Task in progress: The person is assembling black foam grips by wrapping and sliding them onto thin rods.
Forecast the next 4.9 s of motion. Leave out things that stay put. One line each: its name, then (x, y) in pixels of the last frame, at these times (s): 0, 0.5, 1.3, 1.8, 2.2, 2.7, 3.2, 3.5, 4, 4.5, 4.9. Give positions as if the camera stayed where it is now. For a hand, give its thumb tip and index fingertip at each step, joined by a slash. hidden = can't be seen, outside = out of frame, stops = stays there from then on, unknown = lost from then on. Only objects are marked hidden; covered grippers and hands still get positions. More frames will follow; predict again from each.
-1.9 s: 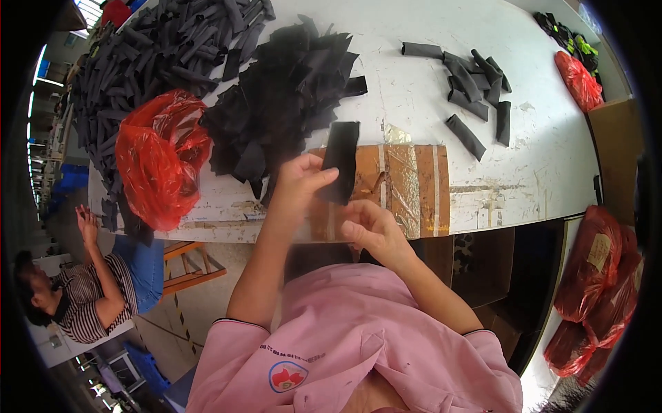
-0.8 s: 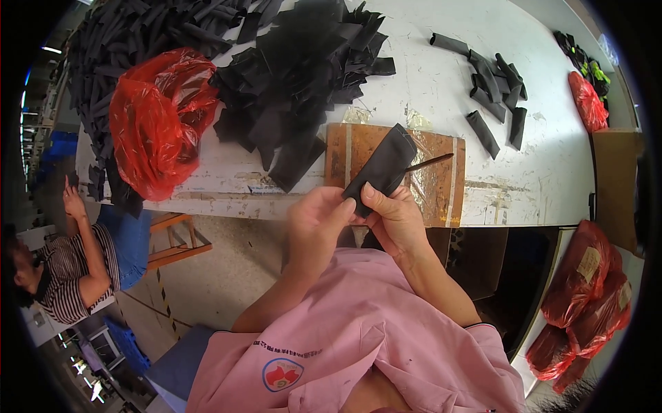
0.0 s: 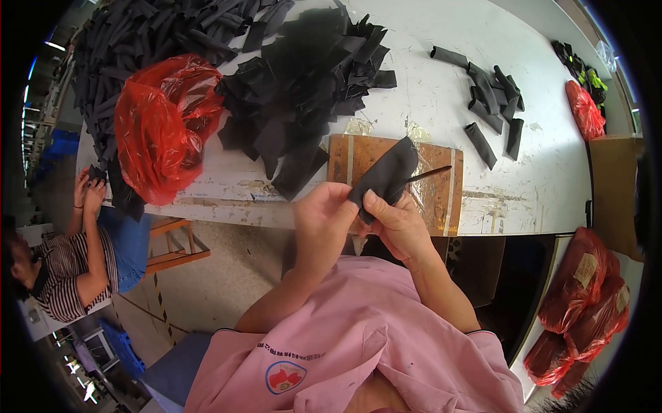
black fabric sleeve: (385, 178) (359, 177) (392, 174) (415, 245) (407, 207) (472, 272) (427, 167) (422, 181) (423, 173) (426, 169) (448, 174)
left hand: (354, 201)/(354, 196) (357, 199)/(357, 196) (344, 201)/(342, 181) (326, 230)/(348, 185) (337, 190)/(338, 175) (363, 246)/(377, 217) (391, 161)/(408, 138) (392, 167)/(399, 144) (393, 168)/(404, 150) (395, 172)/(399, 163) (438, 182)/(438, 172)
right hand: (372, 191)/(364, 200) (375, 205)/(377, 194) (364, 207)/(364, 218) (359, 197)/(357, 209) (357, 202)/(368, 198) (388, 218)/(384, 227) (436, 157)/(425, 172) (418, 162)/(413, 178) (417, 160)/(412, 173) (408, 189)/(429, 185) (411, 188)/(417, 184)

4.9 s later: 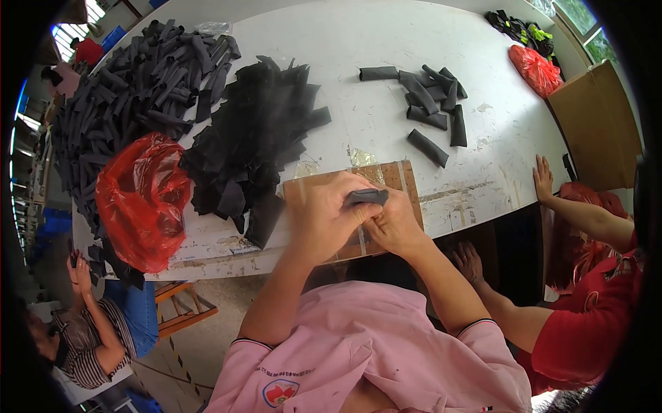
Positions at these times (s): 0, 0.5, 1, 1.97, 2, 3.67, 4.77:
black fabric sleeve: (366, 197) (359, 201) (360, 203) (451, 96) stops
black fabric sleeve: hidden hidden hidden (268, 209) (271, 209) (290, 234) (316, 219)
left hand: (371, 203)/(371, 194) (367, 201)/(362, 188) (351, 199)/(355, 188) (264, 213)/(254, 208) (265, 214)/(256, 208) (313, 257)/(311, 256) (317, 234)/(313, 225)
right hand: (353, 214)/(360, 209) (350, 215)/(359, 216) (353, 211)/(359, 208) (424, 136)/(406, 150) (413, 160)/(400, 173) (322, 262)/(336, 250) (329, 232)/(333, 237)

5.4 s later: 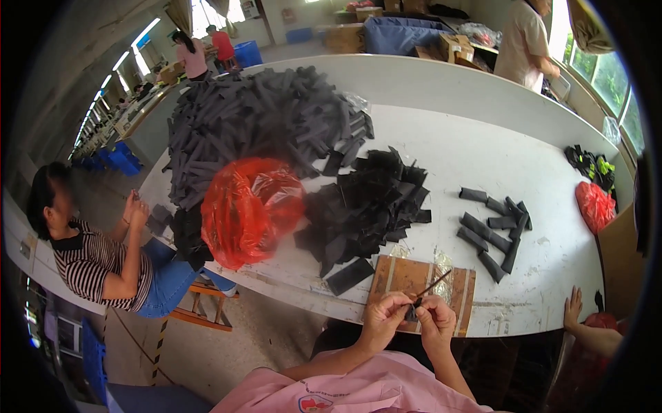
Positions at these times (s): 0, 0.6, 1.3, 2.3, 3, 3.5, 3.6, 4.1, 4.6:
black fabric sleeve: (412, 312) (418, 278) (410, 281) (414, 275) (414, 282) (410, 286) (419, 286) (520, 244) (520, 244)
black fabric sleeve: (350, 276) (350, 276) (350, 276) (350, 276) (350, 276) (350, 276) (350, 276) (354, 271) (409, 319)
left hand: (407, 303)/(411, 300) (423, 263)/(442, 254) (411, 266)/(420, 258) (438, 281)/(437, 270) (436, 270)/(440, 262) (418, 265)/(419, 267) (420, 269)/(420, 269) (348, 276)/(345, 272) (394, 322)/(400, 307)
right hand: (418, 309)/(422, 311) (450, 262)/(448, 275) (432, 265)/(429, 275) (424, 290)/(432, 286) (427, 287)/(440, 282) (421, 291)/(434, 297) (426, 290)/(440, 297) (402, 314)/(402, 319) (416, 306)/(414, 308)

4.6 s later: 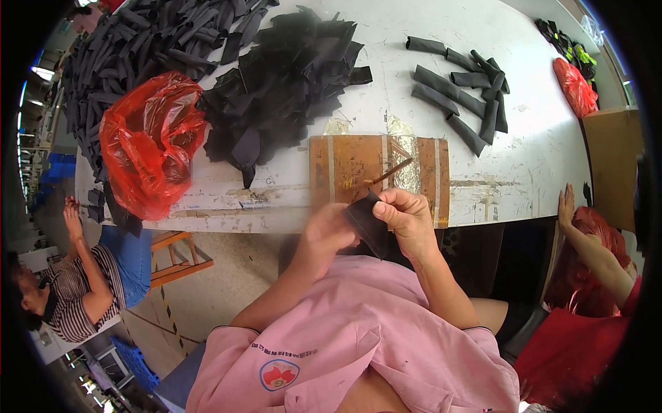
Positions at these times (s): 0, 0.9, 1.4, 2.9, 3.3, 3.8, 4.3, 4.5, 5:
black fabric sleeve: (370, 223) (383, 245) (375, 218) (377, 238) (391, 189) (376, 148) (412, 165) (387, 174) (385, 161)
left hand: (351, 233)/(355, 209) (361, 220)/(365, 217) (360, 223)/(361, 221) (375, 257)/(389, 207) (382, 184)/(380, 170) (356, 137)/(370, 125) (391, 165)/(381, 129) (373, 176)/(374, 152) (388, 163)/(386, 138)
right hand: (376, 206)/(374, 207) (384, 233)/(389, 229) (384, 212)/(397, 195) (386, 210)/(383, 217) (410, 175)/(420, 179) (395, 137)/(394, 159) (396, 135)/(393, 153) (394, 152)/(389, 168) (396, 151)/(392, 167)

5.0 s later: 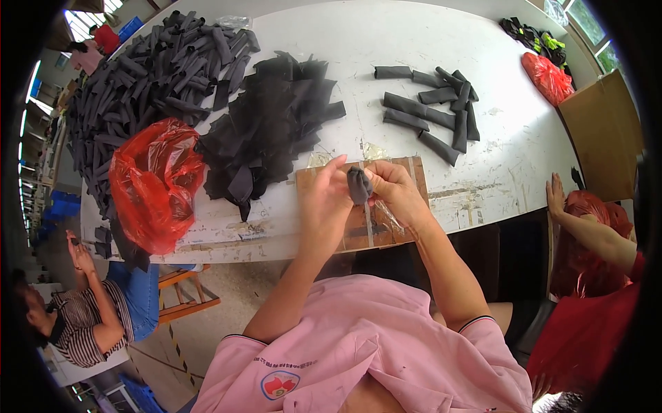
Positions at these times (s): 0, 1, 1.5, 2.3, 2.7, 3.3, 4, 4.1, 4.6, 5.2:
black fabric sleeve: (358, 185) (370, 185) (348, 188) (450, 111) stops
black fabric sleeve: (332, 110) (332, 110) (332, 110) (337, 121) (328, 226) (349, 255) (330, 216) (332, 206) (349, 212) (347, 251)
left hand: (356, 185)/(352, 164) (380, 192)/(380, 180) (317, 177)/(331, 172) (333, 128)/(331, 126) (308, 229)/(309, 217) (336, 233)/(346, 236) (338, 233)/(339, 228) (337, 227)/(336, 220) (348, 218)/(347, 209) (352, 273)/(357, 230)
right hand: (364, 174)/(365, 189) (358, 201)/(365, 200) (352, 204)/(371, 201) (388, 213)/(387, 227) (349, 236)/(359, 229) (363, 245)/(364, 241) (352, 233)/(351, 225) (352, 231)/(350, 228) (361, 219)/(355, 220) (358, 240)/(359, 241)

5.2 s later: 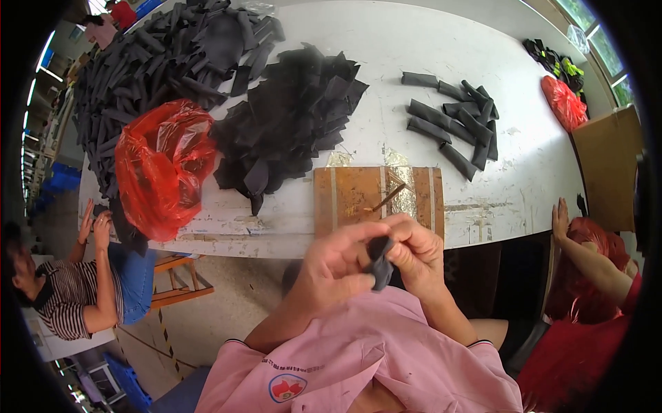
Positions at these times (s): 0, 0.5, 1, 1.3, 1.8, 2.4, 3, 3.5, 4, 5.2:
black fabric sleeve: (380, 262) (393, 219) (379, 181) (385, 192) (376, 183) (394, 190) (391, 197) (392, 196) (398, 200) (486, 85)
left hand: (376, 284)/(387, 240) (379, 204)/(376, 187) (360, 166)/(371, 153) (370, 185)/(382, 168) (360, 167)/(372, 153) (386, 195)/(387, 187) (384, 200)/(380, 194) (399, 204)/(401, 187) (392, 198)/(398, 182) (367, 114)/(356, 105)
right hand: (386, 251)/(385, 252) (407, 203)/(408, 211) (391, 165)/(391, 186) (402, 169)/(400, 192) (386, 171)/(389, 191) (400, 193)/(406, 184) (377, 211)/(386, 207) (379, 210)/(387, 205) (383, 211)/(395, 207) (461, 132)/(441, 147)

